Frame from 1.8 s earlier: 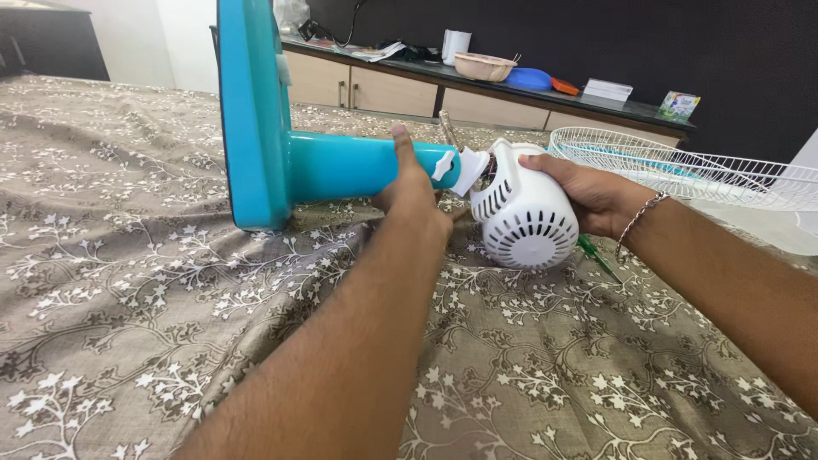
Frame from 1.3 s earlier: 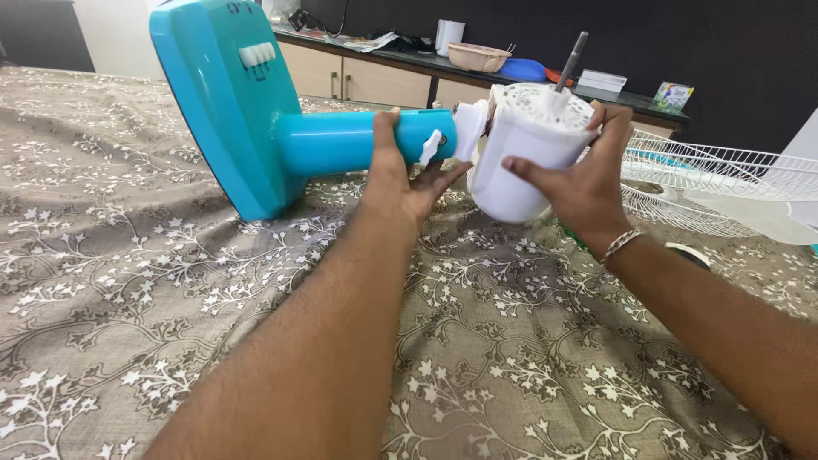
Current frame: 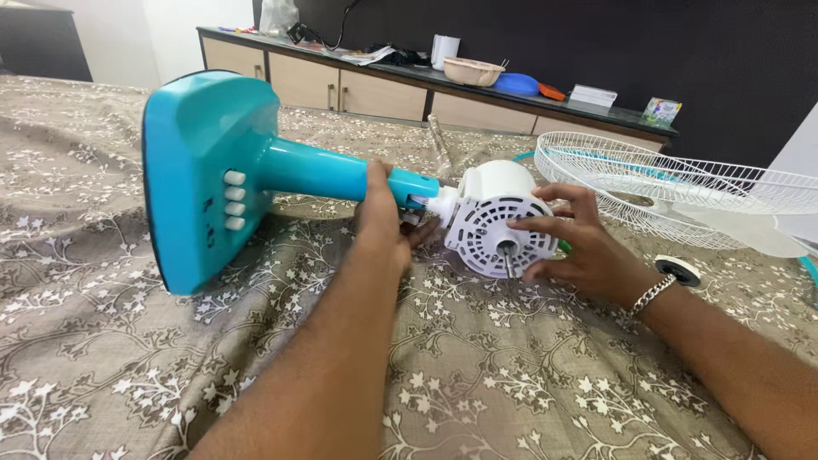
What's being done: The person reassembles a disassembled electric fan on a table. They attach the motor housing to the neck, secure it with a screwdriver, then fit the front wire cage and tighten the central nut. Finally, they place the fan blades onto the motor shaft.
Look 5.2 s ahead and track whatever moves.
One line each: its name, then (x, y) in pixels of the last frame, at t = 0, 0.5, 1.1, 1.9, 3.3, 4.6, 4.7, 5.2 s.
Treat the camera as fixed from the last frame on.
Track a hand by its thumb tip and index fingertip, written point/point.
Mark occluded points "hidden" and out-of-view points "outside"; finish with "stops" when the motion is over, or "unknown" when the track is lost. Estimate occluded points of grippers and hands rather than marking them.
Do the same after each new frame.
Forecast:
teal fan stand with white motor housing: (330, 175) (332, 171) (332, 168) (341, 149) stops
green screwdriver: (565, 247) (565, 247) (589, 190) (497, 147) (458, 158) (482, 161) (483, 164) (494, 168)
left hand: (377, 162)/(400, 181) (400, 168)/(398, 182) (400, 167)/(390, 180) (420, 167)/(413, 161) stops
right hand: (523, 279)/(514, 226) (571, 225)/(581, 228) (586, 188)/(577, 192) (514, 139)/(521, 118) (489, 161)/(483, 114) (496, 153)/(504, 90) (483, 152)/(482, 99) (487, 153)/(485, 105)

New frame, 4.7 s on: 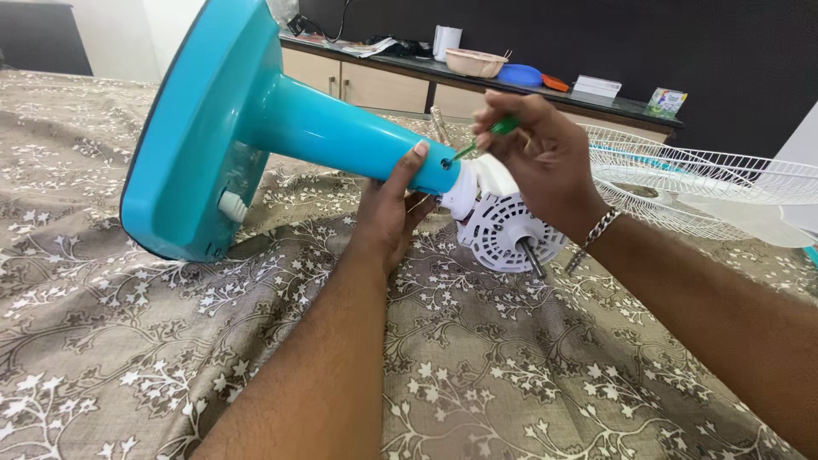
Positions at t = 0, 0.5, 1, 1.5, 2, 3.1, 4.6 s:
teal fan stand with white motor housing: (337, 134) (339, 135) (339, 137) (334, 142) (332, 158) (332, 155) (340, 140)
green screwdriver: (487, 135) (495, 140) (482, 136) (474, 134) (459, 124) (463, 117) (482, 135)
left hand: (420, 150)/(410, 151) (421, 152)/(410, 150) (420, 153)/(411, 153) (418, 149)/(409, 152) (405, 154)/(408, 170) (406, 153)/(409, 167) (420, 150)/(417, 155)
right hand: (483, 136)/(482, 81) (487, 137)/(486, 86) (492, 147)/(487, 88) (474, 147)/(471, 86) (465, 130)/(457, 70) (468, 121)/(456, 58) (496, 139)/(482, 95)

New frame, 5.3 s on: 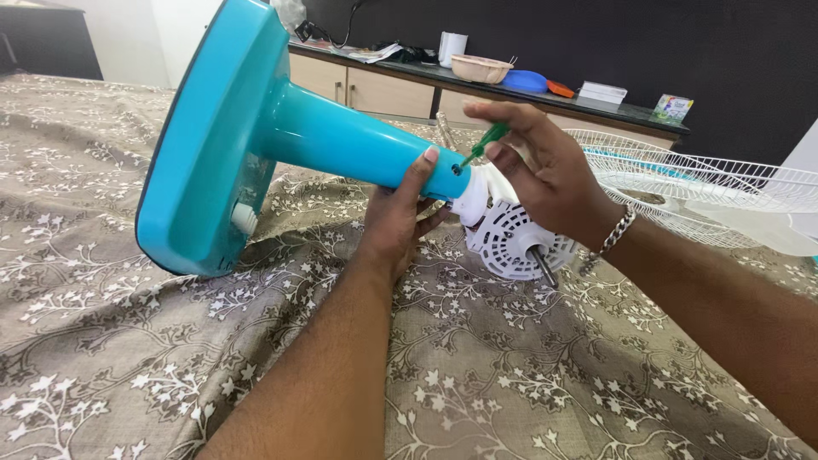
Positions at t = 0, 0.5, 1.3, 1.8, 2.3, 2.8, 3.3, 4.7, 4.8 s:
green screwdriver: (484, 143) (492, 138) (486, 131) (492, 136) (485, 134) (483, 137) (487, 136) (606, 151) (608, 168)
right hand: (493, 157)/(480, 123) (494, 143)/(501, 119) (495, 131)/(497, 99) (493, 147)/(490, 105) (484, 144)/(484, 119) (480, 147)/(477, 104) (499, 140)/(489, 115) (593, 140)/(602, 125) (597, 170)/(602, 161)

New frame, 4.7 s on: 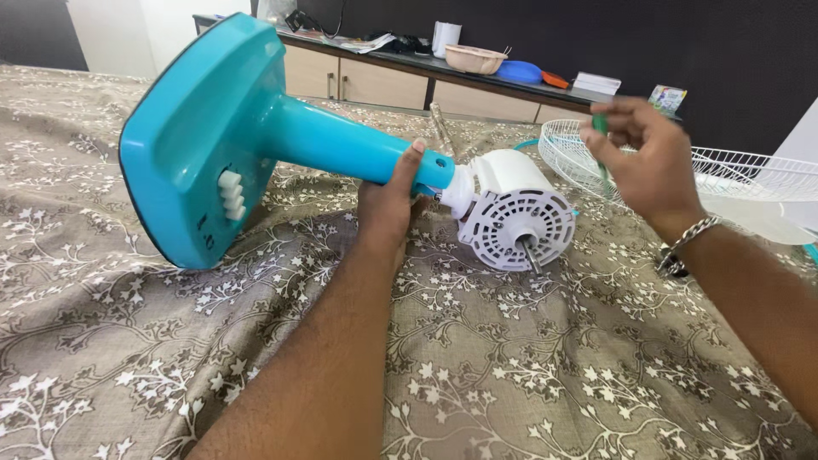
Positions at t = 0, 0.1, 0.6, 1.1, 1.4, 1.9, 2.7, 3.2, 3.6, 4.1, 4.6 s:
teal fan stand with white motor housing: (337, 144) (338, 150) (335, 158) (341, 157) (344, 142) (343, 110) (348, 165) stops
green screwdriver: (601, 143) (603, 160) hidden hidden hidden (613, 242) stops
left hand: (419, 148)/(410, 156) (415, 150)/(409, 161) (409, 157)/(401, 158) (409, 162)/(404, 168) (418, 147)/(371, 158) (389, 85)/(376, 151) (382, 147)/(368, 170) (390, 157)/(363, 175) (392, 162)/(378, 168) (400, 163)/(396, 169) (398, 164)/(398, 171)
right hand: (588, 132)/(597, 117) (592, 162)/(597, 153) (570, 217)/(568, 193) (521, 268)/(510, 249) (540, 223)/(531, 224) (590, 84)/(575, 97) (543, 113)/(523, 133) (527, 138)/(511, 152) (490, 180)/(477, 154) (464, 206)/(446, 182) (438, 199)/(439, 168)

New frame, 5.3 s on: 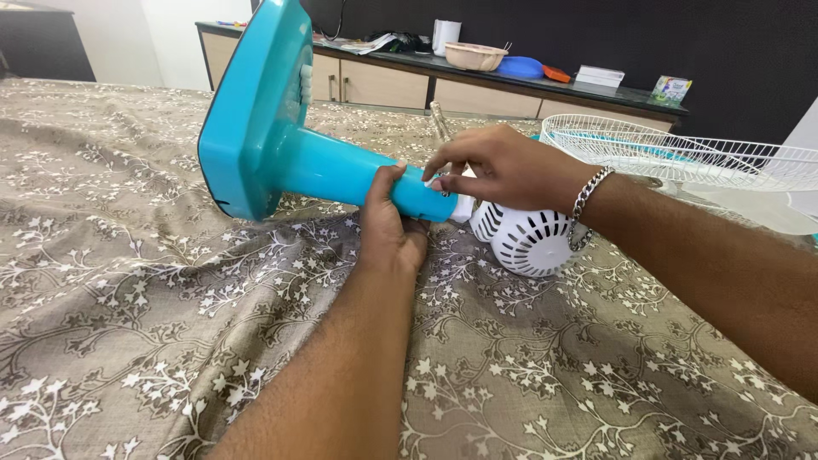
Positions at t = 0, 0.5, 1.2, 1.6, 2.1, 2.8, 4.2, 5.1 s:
teal fan stand with white motor housing: (346, 172) (345, 174) (345, 173) (343, 173) (344, 172) (340, 167) (331, 155) (299, 170)
left hand: (397, 164)/(398, 166) (395, 162)/(396, 165) (403, 169)/(376, 170) (402, 168)/(376, 169) (409, 165)/(414, 175) (457, 182)/(419, 181) (440, 180)/(398, 157) (418, 179)/(408, 163)
right hand: (439, 189)/(431, 178) (431, 182)/(428, 170) (441, 178)/(445, 155) (444, 176)/(449, 153) (551, 117)/(546, 137) (526, 142)/(524, 170) (521, 95)/(509, 84) (514, 123)/(511, 102)

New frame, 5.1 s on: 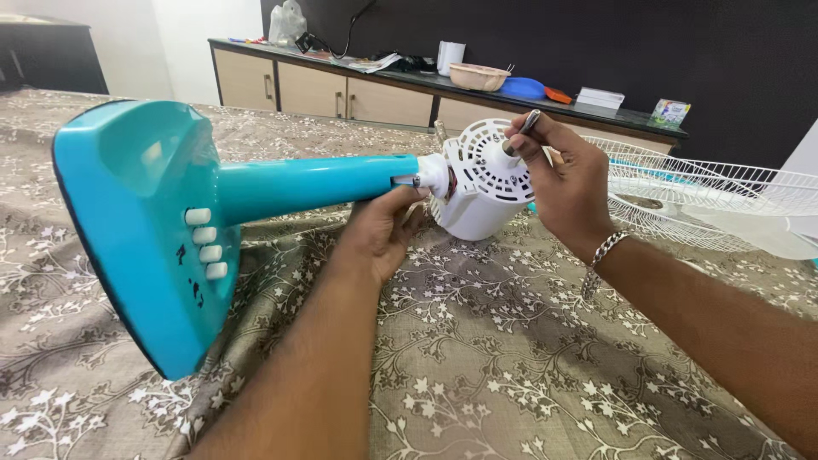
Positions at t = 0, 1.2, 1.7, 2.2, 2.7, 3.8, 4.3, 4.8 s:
left hand: (420, 195)/(411, 179) (378, 171)/(354, 188) (383, 169)/(360, 189) (410, 206)/(357, 215) (488, 244)/(462, 132) (376, 216)/(395, 204) (387, 205)/(382, 194) (386, 209)/(378, 204)
right hand: (514, 142)/(511, 122) (499, 232)/(494, 227) (502, 225)/(499, 215) (511, 215)/(509, 207) (527, 176)/(520, 161) (518, 144)/(520, 130) stops

